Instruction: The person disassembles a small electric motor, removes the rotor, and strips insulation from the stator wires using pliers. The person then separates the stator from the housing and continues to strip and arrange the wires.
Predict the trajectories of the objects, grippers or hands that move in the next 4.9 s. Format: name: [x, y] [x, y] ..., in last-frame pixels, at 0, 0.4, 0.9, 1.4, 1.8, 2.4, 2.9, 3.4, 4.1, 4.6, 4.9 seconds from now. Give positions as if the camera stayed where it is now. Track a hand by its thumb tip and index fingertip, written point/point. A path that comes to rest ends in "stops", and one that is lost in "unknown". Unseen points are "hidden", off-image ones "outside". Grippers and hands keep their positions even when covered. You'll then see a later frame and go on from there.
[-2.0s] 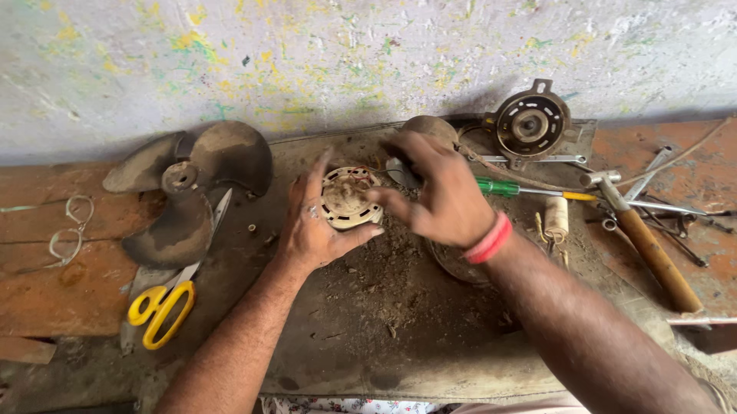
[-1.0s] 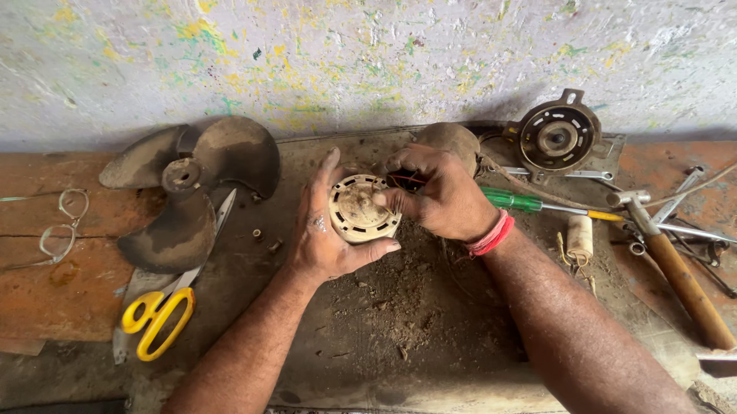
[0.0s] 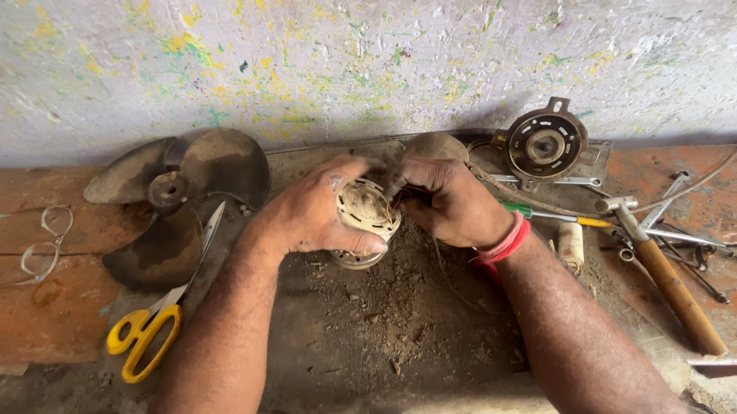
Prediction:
left hand: [375, 246]/[377, 169] [378, 247]/[371, 182] [373, 235]/[365, 174] [374, 240]/[367, 177] [374, 241]/[367, 177] [372, 243]/[381, 177] [369, 242]/[379, 178] [370, 245]/[376, 180] [369, 242]/[375, 180] [370, 243]/[373, 186] [373, 241]/[371, 185]
right hand: [406, 208]/[389, 197] [407, 196]/[391, 200] [397, 204]/[372, 180] [402, 192]/[389, 187] [404, 190]/[398, 182] [423, 181]/[419, 181] [434, 196]/[417, 190] [421, 229]/[402, 198] [401, 197]/[402, 190] [393, 191]/[410, 189] [396, 196]/[400, 190]

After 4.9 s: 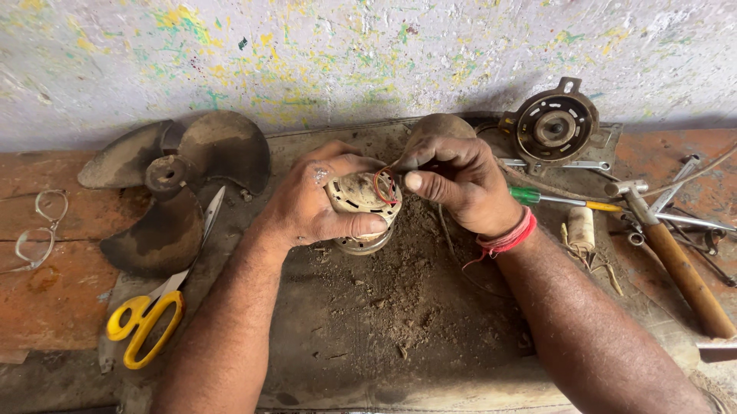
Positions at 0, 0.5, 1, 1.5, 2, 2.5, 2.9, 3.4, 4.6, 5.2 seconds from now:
cream slotted motor end cover: [364, 197] [366, 200] [362, 203] [361, 200] [367, 198] [368, 196] [366, 196] [367, 194] [376, 188] [387, 193]
left hand: [379, 230]/[376, 172] [379, 239]/[371, 170] [380, 238]/[374, 170] [381, 241]/[370, 126] [383, 242]/[370, 128] [387, 238]/[372, 128] [383, 229]/[370, 141] [382, 229]/[371, 137] [399, 232]/[375, 124] [411, 234]/[389, 135]
right hand: [405, 183]/[409, 177] [402, 189]/[396, 154] [385, 212]/[382, 142] [369, 201]/[376, 174] [394, 179]/[402, 177] [422, 141]/[417, 169] [399, 179]/[403, 175] [395, 201]/[397, 186] [408, 188]/[407, 171] [427, 184]/[413, 178]

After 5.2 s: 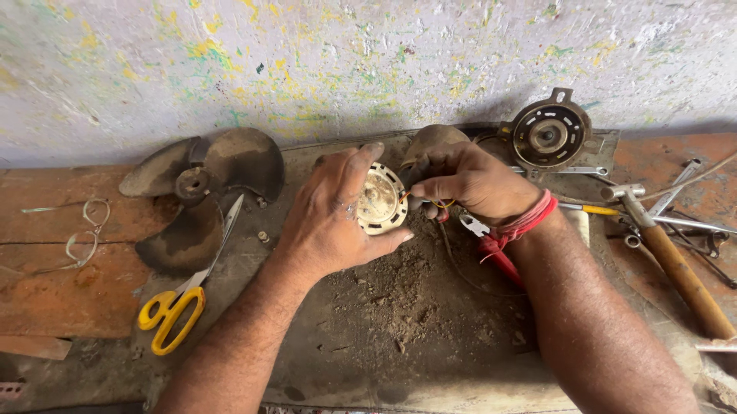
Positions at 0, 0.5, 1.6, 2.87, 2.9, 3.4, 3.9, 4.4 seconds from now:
cream slotted motor end cover: [378, 198] [376, 200] [374, 183] [381, 183] [381, 183] [390, 186] [395, 188] [410, 168]
left hand: [402, 236]/[377, 147] [403, 234]/[376, 149] [408, 212]/[370, 116] [415, 205]/[381, 111] [416, 205]/[382, 111] [426, 216]/[396, 121] [421, 220]/[390, 84] [340, 141]/[337, 138]
right hand: [416, 191]/[405, 186] [423, 196]/[414, 194] [411, 190]/[409, 185] [427, 176]/[418, 170] [427, 176]/[418, 171] [426, 191]/[424, 187] [431, 224]/[404, 133] [408, 222]/[402, 118]

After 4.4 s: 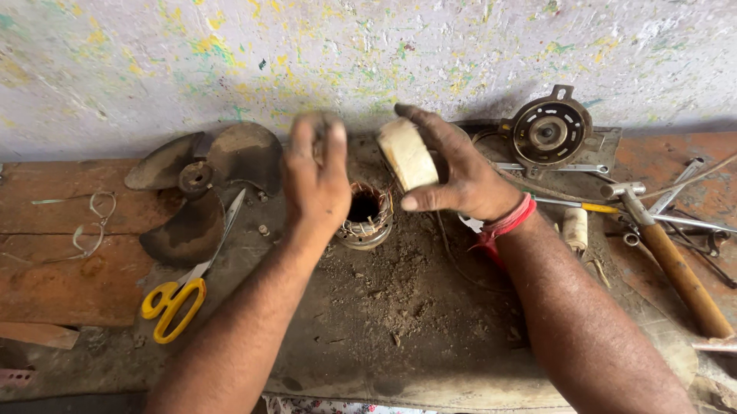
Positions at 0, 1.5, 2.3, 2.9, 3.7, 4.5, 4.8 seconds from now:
cream slotted motor end cover: [408, 156] [415, 163] [488, 103] [483, 118] [475, 140] stops
motor stator with copper windings and colored wires: [364, 215] hidden [373, 193] [357, 213] [378, 184] [365, 186] [361, 189]
dusty brown motor housing with cord: [435, 139] [435, 139] [435, 139] [435, 139] [454, 170] [469, 161] [649, 87]
left hand: [338, 130]/[336, 128] [405, 192]/[403, 177] [404, 190]/[390, 157] [372, 262]/[343, 161] [394, 223]/[369, 130] [397, 225]/[370, 148] [397, 222]/[370, 147]
right hand: [404, 210]/[400, 107] [411, 184]/[410, 135] [460, 137]/[513, 51] [477, 114]/[496, 59] [483, 145]/[470, 129] [521, 126]/[500, 113] [668, 77]/[659, 75]

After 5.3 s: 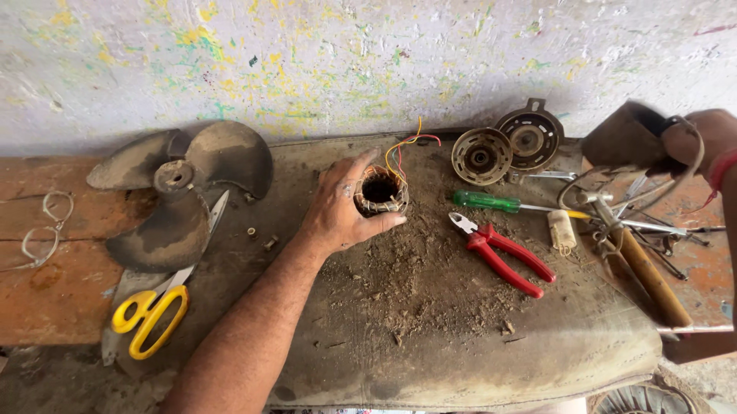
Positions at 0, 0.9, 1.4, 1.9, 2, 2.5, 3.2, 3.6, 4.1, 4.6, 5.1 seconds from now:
motor stator with copper windings and colored wires: [380, 192] [381, 193] [380, 192] [382, 194] [380, 194] [380, 195] [382, 195] [382, 194] [383, 194] [389, 194] [398, 194]
dusty brown motor housing with cord: [633, 140] [597, 131] stops
left hand: [397, 220]/[370, 151] [393, 228]/[373, 143] [392, 225]/[371, 145] [393, 225]/[370, 150] [394, 226]/[372, 149] [392, 227]/[372, 150] [394, 226]/[373, 149] [393, 228]/[373, 151] [394, 225]/[373, 149] [408, 224]/[383, 157] [427, 213]/[398, 195]
right hand: [655, 132]/[650, 149] [419, 181]/[418, 161] [399, 201]/[394, 166] [415, 188]/[413, 177] [410, 189]/[416, 184] [412, 190]/[416, 190] [415, 191]/[419, 189] [403, 189]/[416, 177] [403, 185]/[415, 166] [413, 180]/[421, 161] [438, 164]/[438, 156]

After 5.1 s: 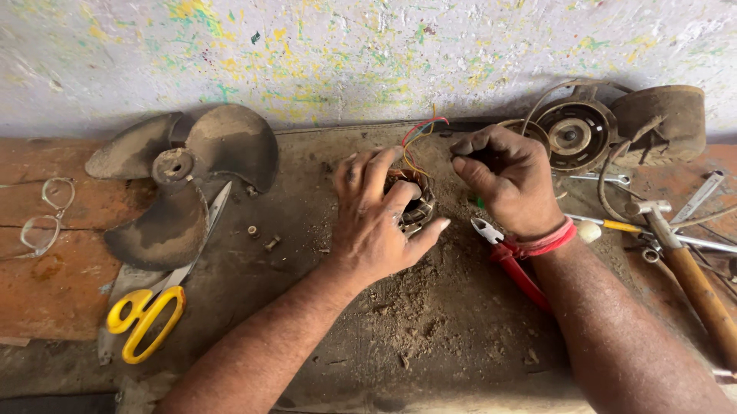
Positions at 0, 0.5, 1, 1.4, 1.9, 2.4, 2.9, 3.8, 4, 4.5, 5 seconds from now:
red-handled pliers: [507, 254] [507, 254] [507, 254] [513, 260] [548, 264] [529, 269] [491, 212] [462, 204] [457, 204] [462, 203] [462, 197]
left hand: [442, 223]/[410, 200] [427, 202]/[412, 196] [429, 203]/[411, 200] [421, 204]/[413, 197] [422, 202]/[417, 196] [432, 202]/[421, 195] [420, 200]/[413, 195] stops
right hand: [458, 166]/[460, 156] [458, 163]/[458, 154] [476, 202]/[480, 189] [517, 307]/[536, 276] [563, 313]/[542, 300] [536, 312]/[545, 299] [523, 239]/[517, 210] [507, 221]/[513, 202] [520, 233]/[512, 209] [488, 207]/[489, 164] [498, 200]/[489, 159]

